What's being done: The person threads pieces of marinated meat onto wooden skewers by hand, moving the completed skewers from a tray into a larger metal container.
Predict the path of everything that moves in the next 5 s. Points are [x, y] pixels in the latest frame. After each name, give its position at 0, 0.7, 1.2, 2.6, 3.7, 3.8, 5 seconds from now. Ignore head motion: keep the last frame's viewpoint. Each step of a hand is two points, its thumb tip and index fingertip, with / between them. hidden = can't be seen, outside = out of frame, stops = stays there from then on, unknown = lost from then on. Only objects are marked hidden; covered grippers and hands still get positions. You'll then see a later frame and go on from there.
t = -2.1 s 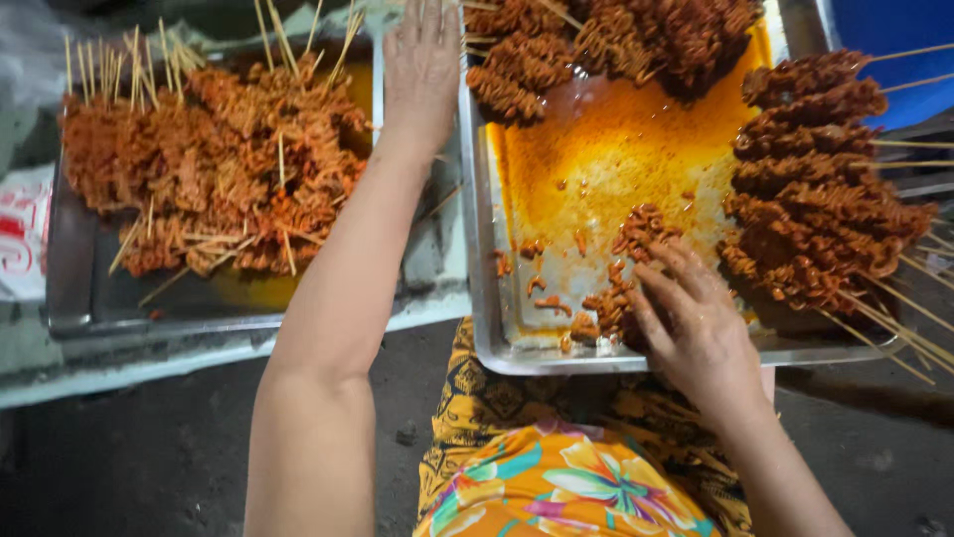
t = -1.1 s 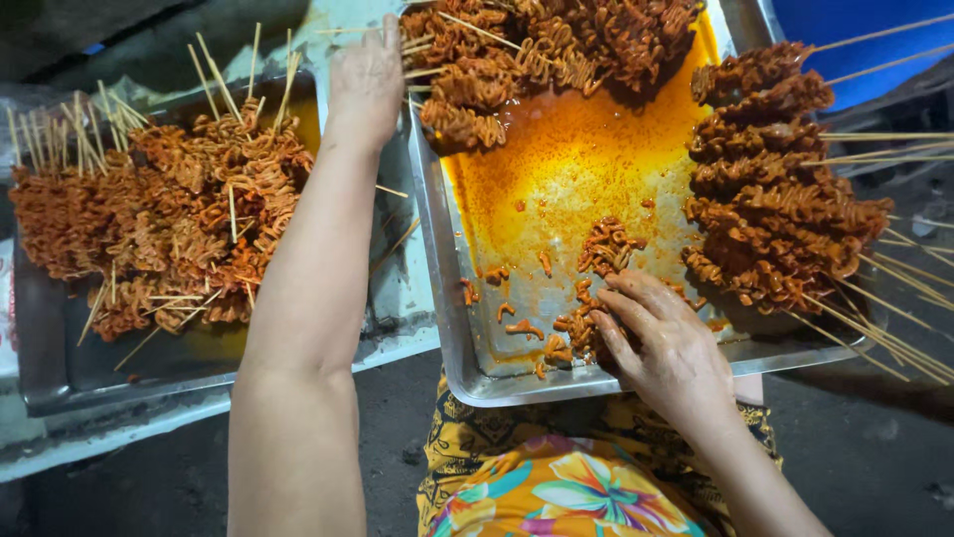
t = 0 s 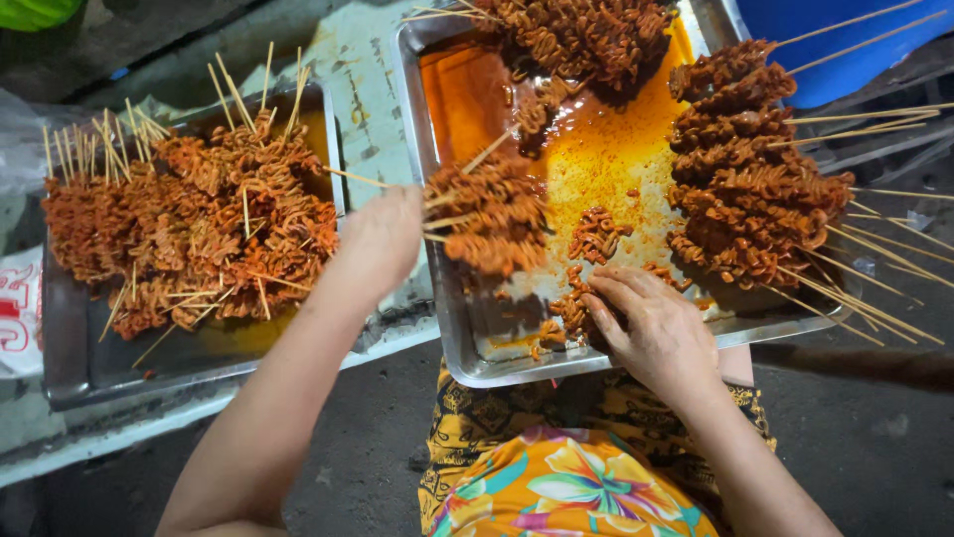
marinated meat skewer: [541, 109] [537, 110] [556, 191] [498, 277] [553, 283] [550, 288] [551, 274]
left hand: [402, 220]/[407, 202] [499, 138]/[493, 136] [475, 222]/[481, 212] [443, 324]/[442, 309] [481, 330]/[481, 316] [479, 331]/[480, 317] [471, 330]/[473, 316]
right hand: [591, 303]/[596, 280] [590, 292]/[596, 273] [641, 254]/[634, 234] [649, 269]/[651, 254] [631, 259]/[621, 229] [624, 263]/[615, 239] [627, 262]/[634, 252]

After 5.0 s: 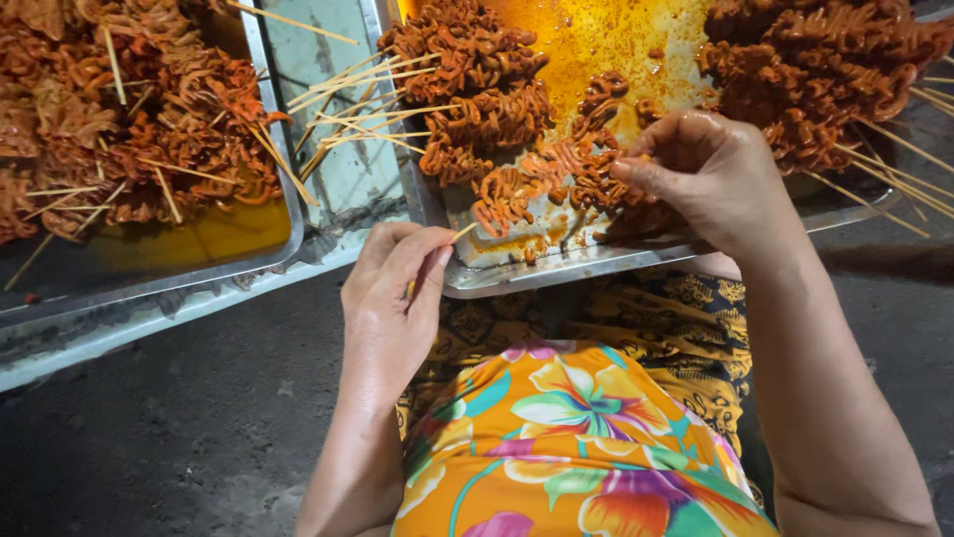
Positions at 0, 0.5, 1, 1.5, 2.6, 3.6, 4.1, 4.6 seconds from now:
marinated meat skewer: [544, 176] [539, 180] [552, 182] [576, 166] [693, 179] [725, 201] stops
marinated meat skewer: hidden hidden hidden [469, 174] [472, 181] [567, 196] [561, 190] [550, 207]
left hand: [445, 249]/[447, 232] [451, 249]/[453, 232] [464, 254]/[464, 238] [521, 255]/[525, 221] [411, 181]/[415, 162] [505, 250]/[505, 233] [495, 254]/[496, 231] [490, 255]/[491, 236]
right hand: [624, 170]/[633, 159] [597, 204]/[594, 178] [634, 162]/[626, 122] [680, 153]/[683, 120] [623, 251]/[621, 224] [561, 209]/[558, 178] [638, 152]/[604, 124] [620, 162]/[593, 149]

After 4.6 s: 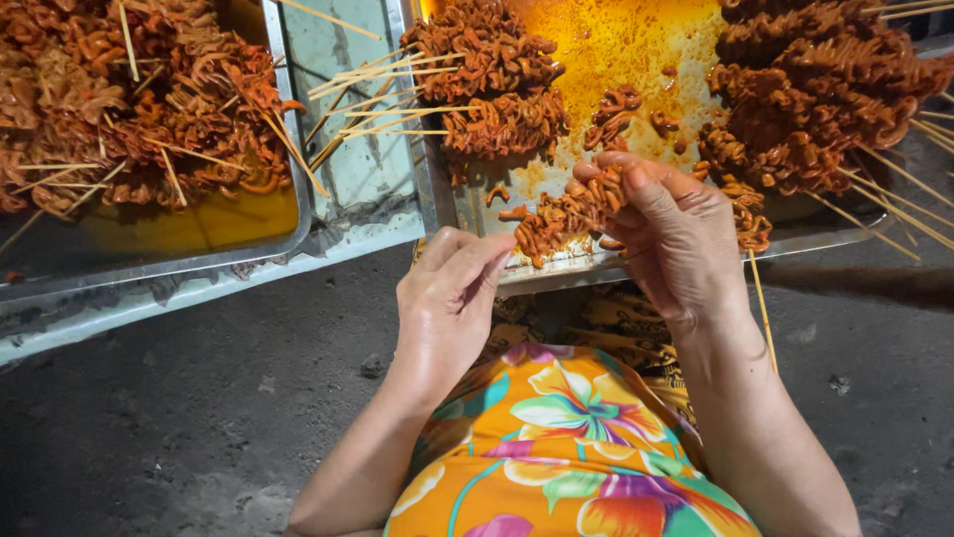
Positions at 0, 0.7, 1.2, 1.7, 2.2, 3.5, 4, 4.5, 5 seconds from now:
marinated meat skewer: [569, 213] [500, 180] [491, 189] [483, 184] [485, 186] [560, 217] [566, 210] stops
left hand: [505, 257]/[508, 238] [444, 237]/[442, 219] [434, 242]/[431, 226] [428, 238]/[422, 220] [430, 241]/[423, 224] [483, 267]/[482, 250] stops
right hand: [638, 173]/[611, 159] [685, 176]/[687, 157] [642, 202]/[650, 184] [645, 175]/[641, 158] [639, 153]/[643, 137] [653, 171]/[653, 159] [647, 177]/[654, 163] [662, 165]/[665, 149] [654, 171]/[658, 156]

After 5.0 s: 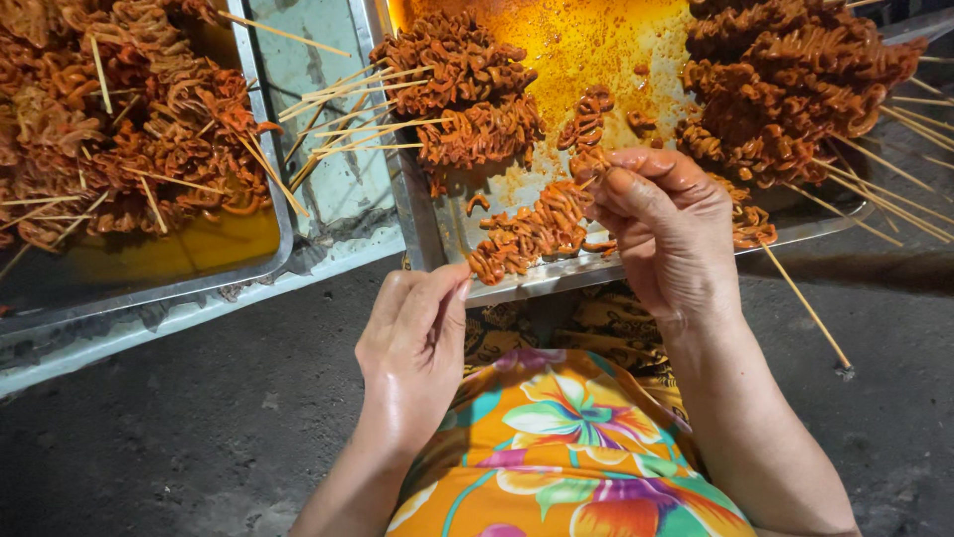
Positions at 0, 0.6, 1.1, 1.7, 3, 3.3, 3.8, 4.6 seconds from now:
marinated meat skewer: [537, 227] [534, 233] [543, 220] [482, 214] [482, 217] [537, 235] [532, 229] [527, 227]
left hand: [465, 286]/[462, 270] [463, 290]/[458, 271] [467, 280]/[462, 266] [416, 279]/[409, 263] [418, 282]/[411, 269] [459, 290]/[457, 274] [459, 282]/[456, 266] [452, 285]/[448, 267]
right hand: [626, 178]/[628, 163] [623, 193]/[633, 177] [670, 146]/[661, 120] [621, 115]/[605, 108] [609, 190]/[610, 171] [625, 178]/[617, 154] [629, 173]/[620, 164] [616, 183]/[615, 169]

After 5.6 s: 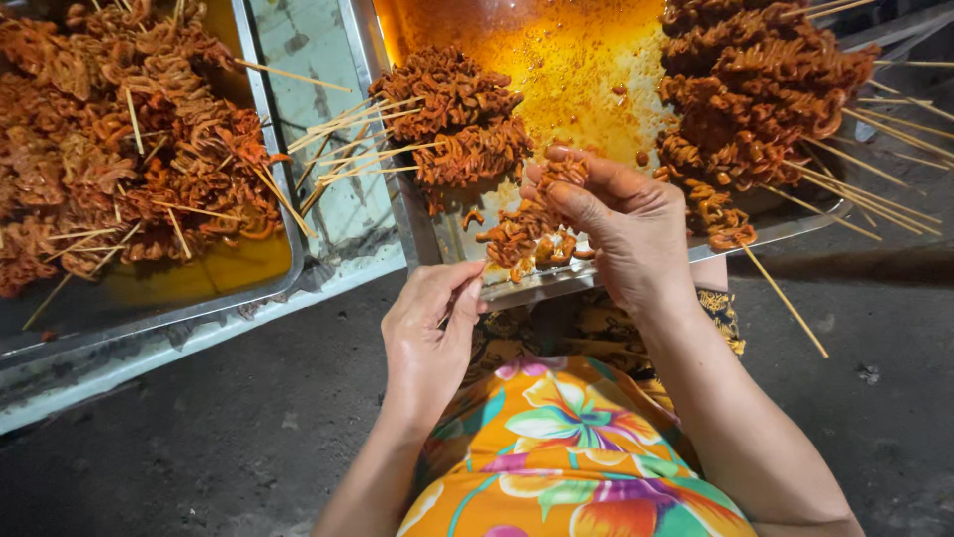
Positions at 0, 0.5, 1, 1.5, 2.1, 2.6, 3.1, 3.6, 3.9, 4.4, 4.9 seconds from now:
marinated meat skewer: [534, 216] [545, 192] [705, 14] hidden hidden hidden hidden hidden hidden hidden hidden
marinated meat skewer: hidden hidden hidden hidden [487, 178] [487, 172] [542, 185] [568, 190] [562, 190] [562, 200] [559, 198]
left hand: [476, 283]/[478, 268] [491, 280]/[499, 266] [662, 120]/[671, 111] outside [438, 185]/[438, 165] [433, 187]/[435, 172] [472, 234]/[465, 223] [512, 250]/[507, 233] [515, 249]/[511, 236] [514, 254]/[510, 241] [515, 254]/[509, 244]
right hand: [561, 190]/[558, 153] [595, 197]/[580, 158] [525, 265]/[518, 246] [517, 285]/[514, 246] [605, 192]/[589, 178] [609, 186]/[603, 169] [605, 190]/[601, 157] [561, 207]/[588, 140] [549, 218]/[580, 144] [586, 187]/[601, 143] [570, 201]/[588, 147]

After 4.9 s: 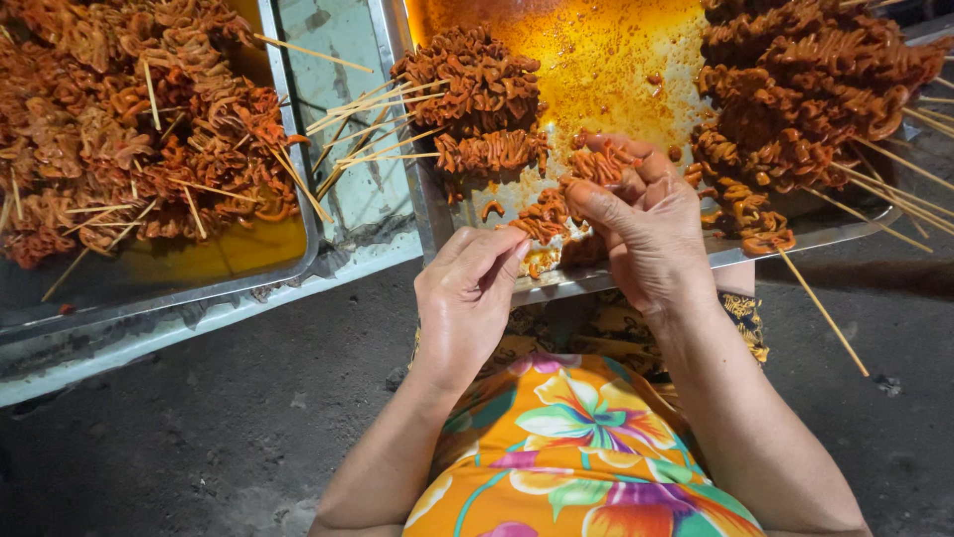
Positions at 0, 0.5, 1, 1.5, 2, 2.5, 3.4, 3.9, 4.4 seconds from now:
marinated meat skewer: [572, 191] [563, 199] [549, 196] [555, 199] [557, 197] [555, 201] [552, 201] [551, 202] [507, 171]
left hand: [525, 246]/[519, 235] [518, 248]/[514, 235] [505, 247]/[501, 232] [506, 251]/[502, 238] [507, 250]/[503, 234] [506, 252]/[502, 239] [498, 255]/[497, 238] [499, 249]/[496, 236] [469, 232]/[461, 225]
right hand: [583, 194]/[604, 140] [616, 166]/[607, 160] [620, 165]/[623, 123] [635, 159]/[626, 145] [630, 159]/[623, 142] [631, 159]/[629, 145] [629, 175]/[635, 155] [615, 173]/[617, 154] [535, 249]/[516, 228]

